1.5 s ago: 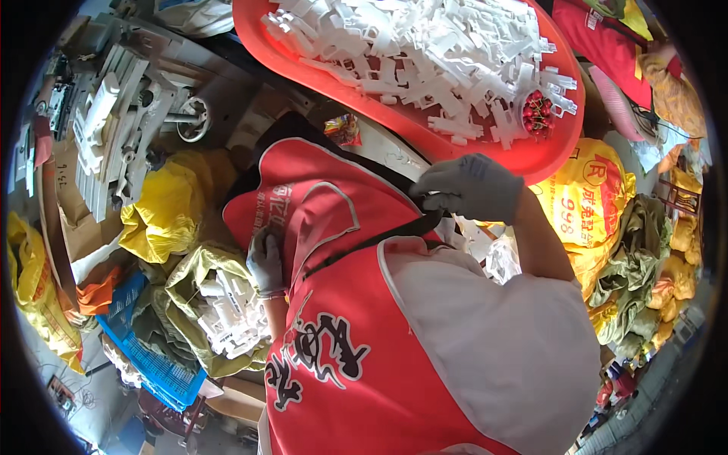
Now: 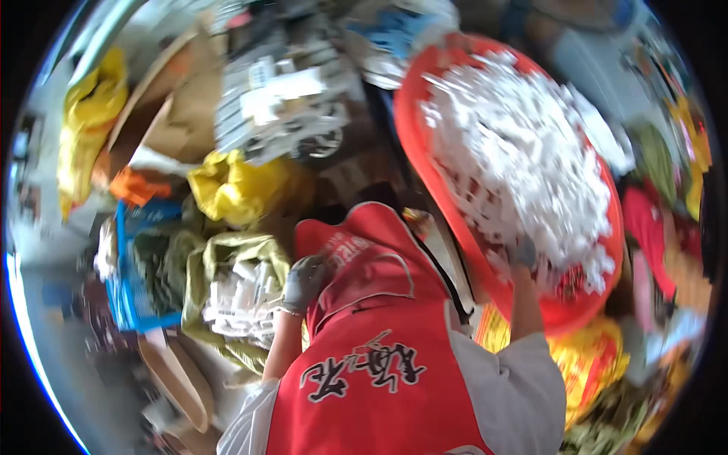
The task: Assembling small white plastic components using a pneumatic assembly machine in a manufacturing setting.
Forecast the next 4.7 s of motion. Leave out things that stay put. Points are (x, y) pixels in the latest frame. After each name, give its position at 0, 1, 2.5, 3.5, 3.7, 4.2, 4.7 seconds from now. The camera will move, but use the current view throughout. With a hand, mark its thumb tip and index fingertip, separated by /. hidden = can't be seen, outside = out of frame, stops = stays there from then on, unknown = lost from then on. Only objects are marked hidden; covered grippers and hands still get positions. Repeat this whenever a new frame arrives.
white plastic toy gun shell: hidden (500, 205) (283, 85) stops
left hand: (321, 267)/(321, 259) (231, 135)/(227, 120) (219, 330)/(207, 324) (249, 278)/(246, 269) (251, 270)/(250, 261) (229, 201)/(226, 190) (256, 103)/(251, 93)
right hand: (508, 241)/(517, 234) (510, 214)/(506, 205) (433, 165)/(424, 152) (490, 171)/(488, 162) (503, 183)/(511, 182) (508, 229)/(507, 218) (515, 149)/(512, 134)

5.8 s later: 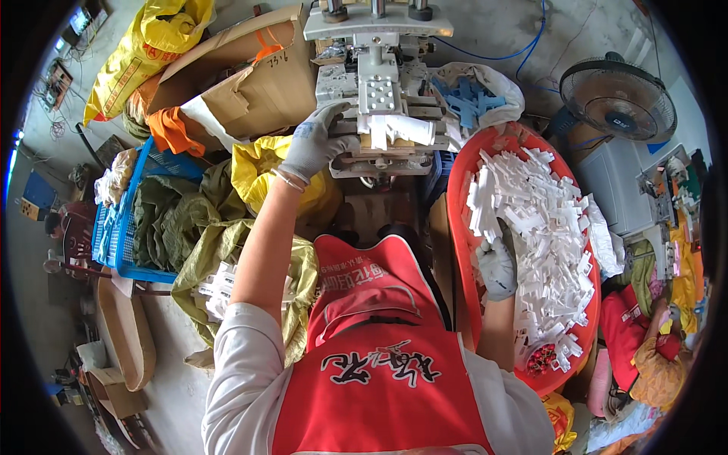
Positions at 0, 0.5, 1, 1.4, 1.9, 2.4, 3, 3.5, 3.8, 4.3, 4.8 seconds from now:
white plastic toy gun shell: (392, 127) (392, 127) (345, 120) (275, 210) (254, 274) hidden hidden hidden hidden hidden hidden
white plastic toy gun shell: (483, 207) (494, 207) (419, 119) (385, 123) (394, 124) (394, 124) (394, 124) (394, 124) (394, 124) (392, 116) (273, 197)
white plastic toy gun shell: hidden hidden hidden hidden hidden hidden (487, 235) (506, 256) (516, 236) (501, 153) (390, 117)
left hand: (347, 138)/(347, 103) (360, 133)/(357, 108) (315, 148)/(305, 125) (258, 242)/(247, 225) (224, 337)/(212, 330) (221, 284)/(217, 277) (252, 271)/(252, 262) (291, 214)/(292, 202) (341, 152)/(339, 126) (356, 129)/(359, 106) (260, 224)/(255, 214)
right hand: (498, 240)/(495, 221) (506, 241)/(503, 224) (461, 146)/(454, 128) (416, 135)/(410, 121) (489, 210)/(481, 205) (515, 281)/(516, 281) (497, 256)/(495, 245) (504, 283)/(511, 269) (515, 264)/(520, 252) (512, 190)/(512, 173) (424, 133)/(410, 113)

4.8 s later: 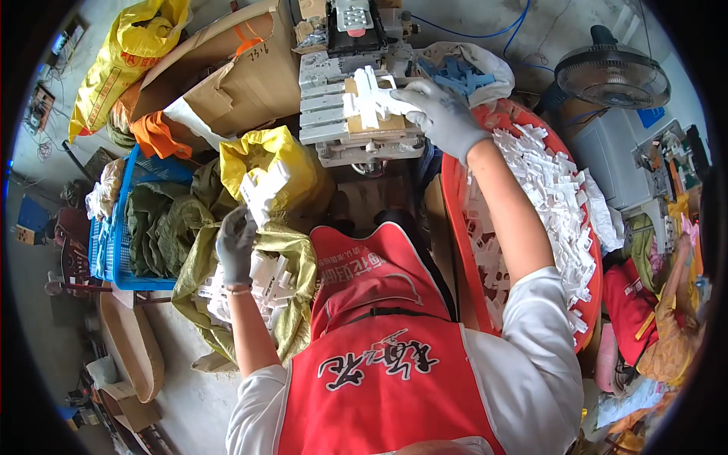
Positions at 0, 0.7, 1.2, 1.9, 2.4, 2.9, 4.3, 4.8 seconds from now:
white plastic toy gun shell: (377, 99) (381, 106) (381, 106) (381, 106) (368, 96) (240, 209) hidden hidden
white plastic toy gun shell: hidden hidden hidden (500, 211) (484, 126) (370, 103) (382, 107) (382, 107)
left hand: (252, 220)/(246, 210) (200, 297)/(197, 287) (218, 272)/(213, 265) (341, 128)/(333, 100) (328, 114)/(324, 97) (230, 237)/(222, 228) (277, 198)/(278, 187) (324, 120)/(324, 102)
right hand: (413, 114)/(397, 94) (486, 241)/(486, 236) (487, 226)/(492, 214) (503, 230)/(497, 220) (492, 152)/(487, 135) (404, 116)/(389, 99) (483, 238)/(483, 227) (506, 241)/(499, 228)

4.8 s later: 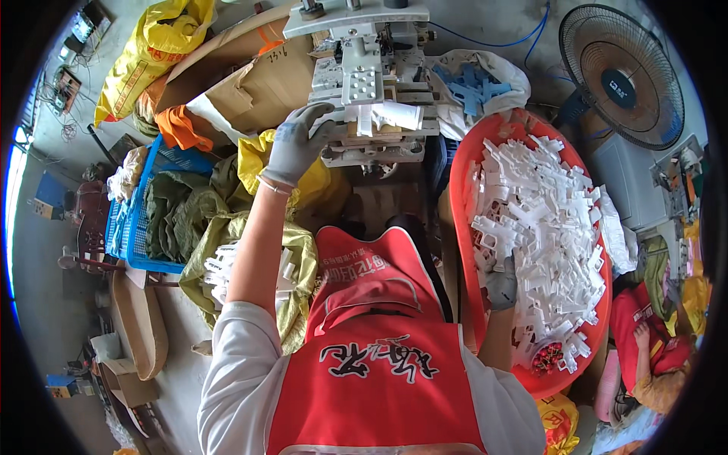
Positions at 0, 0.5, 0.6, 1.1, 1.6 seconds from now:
white plastic toy gun shell: (381, 116) (380, 108) (369, 109) (219, 234) hidden
white plastic toy gun shell: (498, 235) (517, 215) (510, 175) (394, 107) (370, 100)
left hand: (328, 123)/(329, 107) (348, 120)/(343, 97) (339, 125)/(333, 103) (213, 260)/(204, 251) (194, 280)/(188, 273)
right hand: (511, 255)/(505, 242) (517, 235)/(517, 220) (510, 209)/(513, 190) (413, 124)/(393, 106) (516, 225)/(517, 221)

